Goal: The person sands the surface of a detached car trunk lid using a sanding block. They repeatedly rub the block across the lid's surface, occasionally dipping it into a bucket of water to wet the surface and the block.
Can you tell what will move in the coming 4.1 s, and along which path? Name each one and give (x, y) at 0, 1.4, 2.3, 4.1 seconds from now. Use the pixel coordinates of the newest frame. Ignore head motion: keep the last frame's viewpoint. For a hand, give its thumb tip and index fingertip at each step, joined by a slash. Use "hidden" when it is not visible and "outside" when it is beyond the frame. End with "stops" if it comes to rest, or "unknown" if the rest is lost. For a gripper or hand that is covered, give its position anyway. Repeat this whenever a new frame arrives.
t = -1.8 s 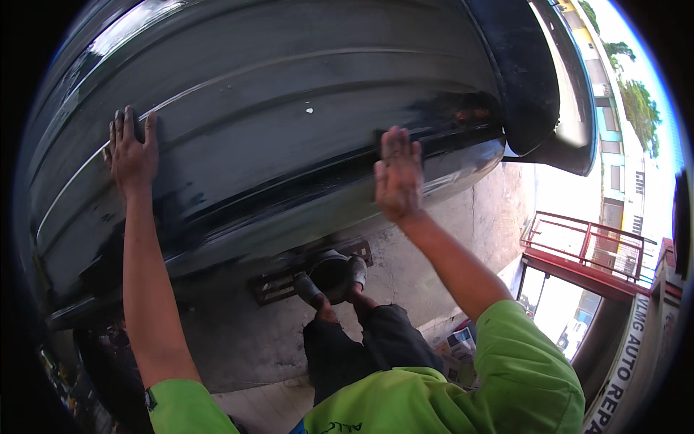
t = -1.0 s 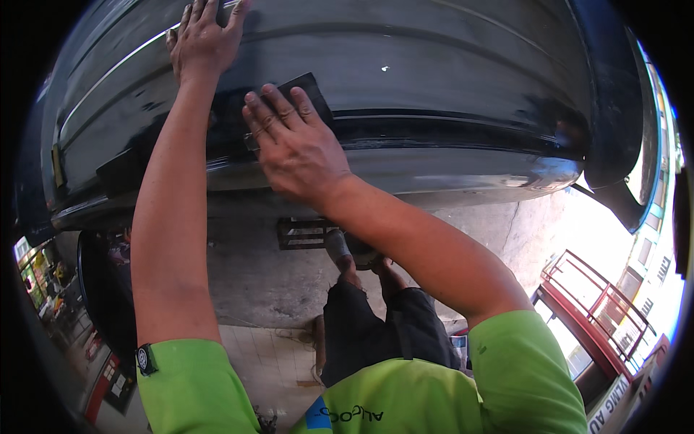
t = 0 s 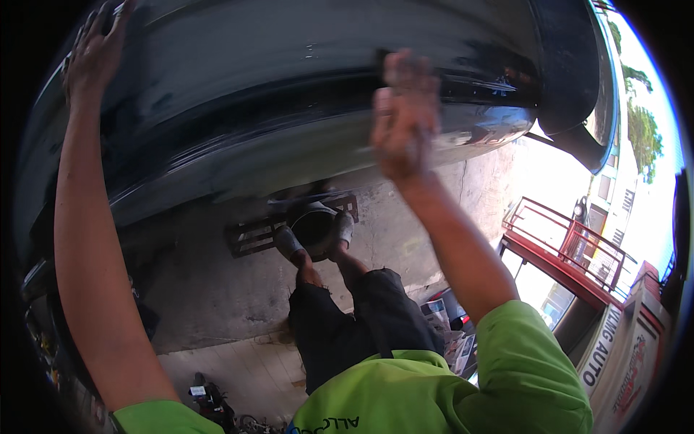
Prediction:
black sanding block with sandpaper: (403, 72) (457, 81) (453, 89) outside
right hand: (369, 101)/(377, 57) (430, 94)/(444, 62) (430, 105)/(439, 71) unknown

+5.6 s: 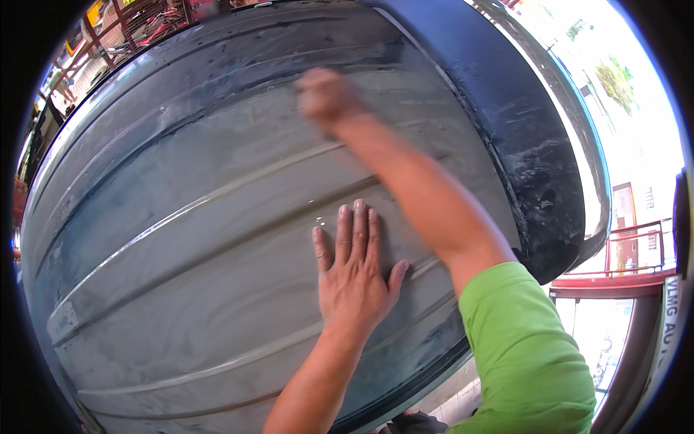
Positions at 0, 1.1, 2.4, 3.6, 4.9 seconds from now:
black sanding block with sandpaper: (323, 87) (392, 70) (380, 73) (301, 94) (290, 88)
right hand: (320, 82)/(317, 83) (349, 74)/(347, 75) (375, 71)/(367, 68) (291, 85)/(296, 87) (277, 94)/(280, 92)

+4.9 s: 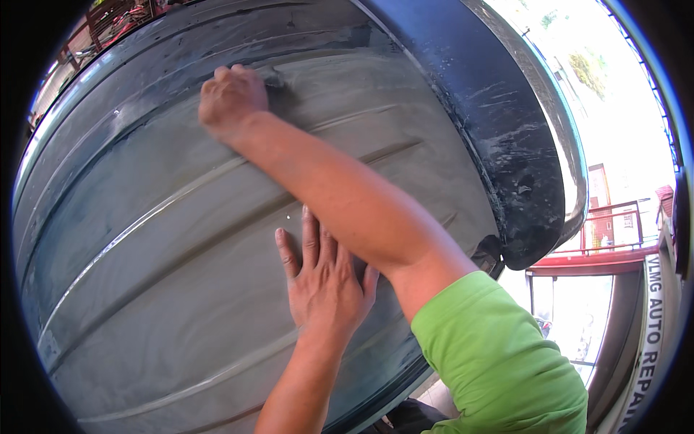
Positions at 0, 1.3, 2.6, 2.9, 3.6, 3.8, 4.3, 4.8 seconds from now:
black sanding block with sandpaper: (247, 82) (258, 80) (277, 77) (251, 96) (232, 91) (353, 54) (340, 67) (394, 57)
right hand: (234, 89)/(237, 88) (246, 86)/(248, 88) (258, 86)/(256, 85) (242, 131)/(236, 120) (209, 99)/(214, 96) (325, 59)/(325, 60) (331, 65)/(337, 69) (363, 54)/(372, 48)

